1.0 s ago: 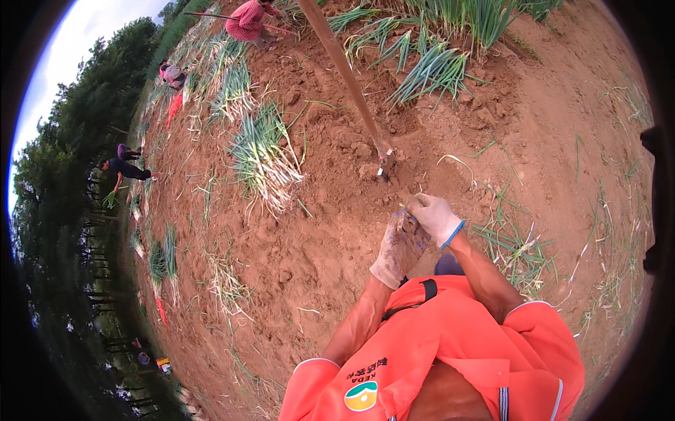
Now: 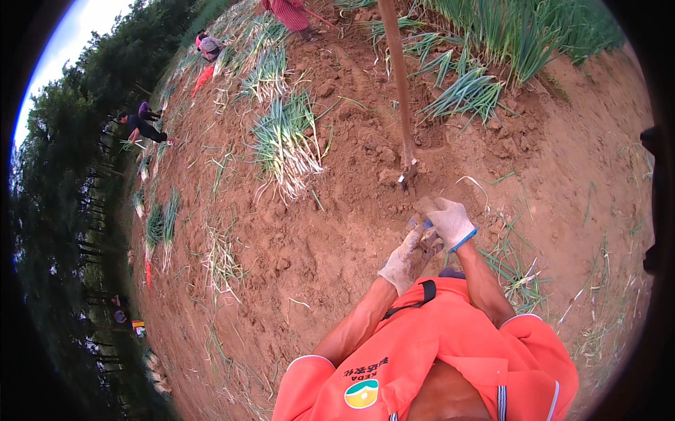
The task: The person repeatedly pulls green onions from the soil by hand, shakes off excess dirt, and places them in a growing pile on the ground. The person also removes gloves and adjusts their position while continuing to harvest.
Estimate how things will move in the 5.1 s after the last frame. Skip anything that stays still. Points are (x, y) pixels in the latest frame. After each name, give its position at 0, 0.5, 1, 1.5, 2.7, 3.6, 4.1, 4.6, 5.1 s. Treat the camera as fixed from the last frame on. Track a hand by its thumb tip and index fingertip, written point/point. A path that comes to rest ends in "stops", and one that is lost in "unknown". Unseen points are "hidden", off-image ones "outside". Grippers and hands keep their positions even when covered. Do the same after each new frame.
muddy white glove with blue cuff: (447, 221) (449, 225) (510, 230) (571, 267) (625, 151) (628, 146) (641, 210) (650, 212) hidden
muddy white glove with purple cuff: (409, 257) (408, 251) (468, 256) (547, 255) (585, 116) (609, 158) (618, 237) (615, 279) (645, 233)
left hand: (417, 226)/(429, 217) (414, 217)/(432, 214) (477, 234)/(492, 225) (551, 268)/(560, 251) (585, 121)/(584, 119) (615, 167)/(612, 164) (619, 240)/(618, 240) (615, 281)/(613, 277) (647, 237)/(643, 232)
right hand: (425, 202)/(429, 207) (422, 208)/(426, 211) (491, 212)/(494, 209) (577, 240)/(573, 240) (628, 143)/(622, 135) (623, 129)/(615, 142) (641, 210)/(632, 218) (650, 186)/(644, 200) unknown

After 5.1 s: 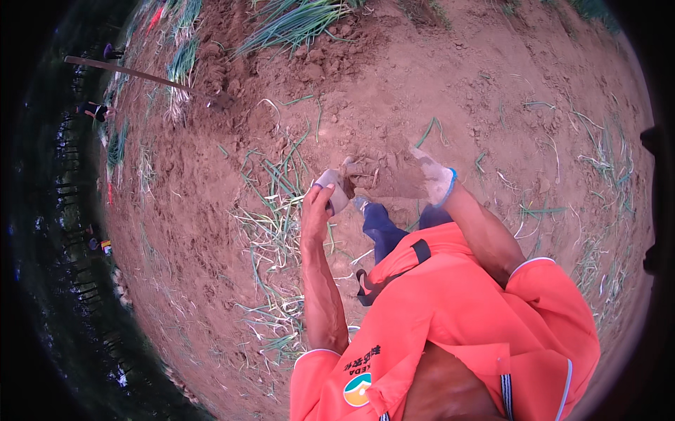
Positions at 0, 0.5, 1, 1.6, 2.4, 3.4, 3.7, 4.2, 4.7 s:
muddy white glove with blue cuff: (406, 175) (429, 168) (422, 156) (375, 198) (519, 186) (499, 165) (506, 189) (488, 156) (468, 150)
muddy white glove with purple cuff: (335, 187) (388, 170) (390, 176) (327, 192) (339, 225) (365, 174) (350, 217) (364, 201) (428, 165)
left hand: (330, 196)/(333, 184) (398, 195)/(393, 181) (384, 190)/(385, 182) (331, 200)/(329, 196) (339, 233)/(341, 227) (369, 185)/(363, 172) (356, 221)/(351, 210) (368, 215)/(361, 200) (443, 176)/(437, 158)
right hand: (389, 156)/(363, 164) (419, 186)/(421, 163) (396, 189)/(401, 172) (408, 254)/(401, 236) (528, 194)/(530, 196) (523, 162)/(522, 169) (516, 185)/(516, 189) (511, 173)/(511, 176) (481, 173)/(457, 186)

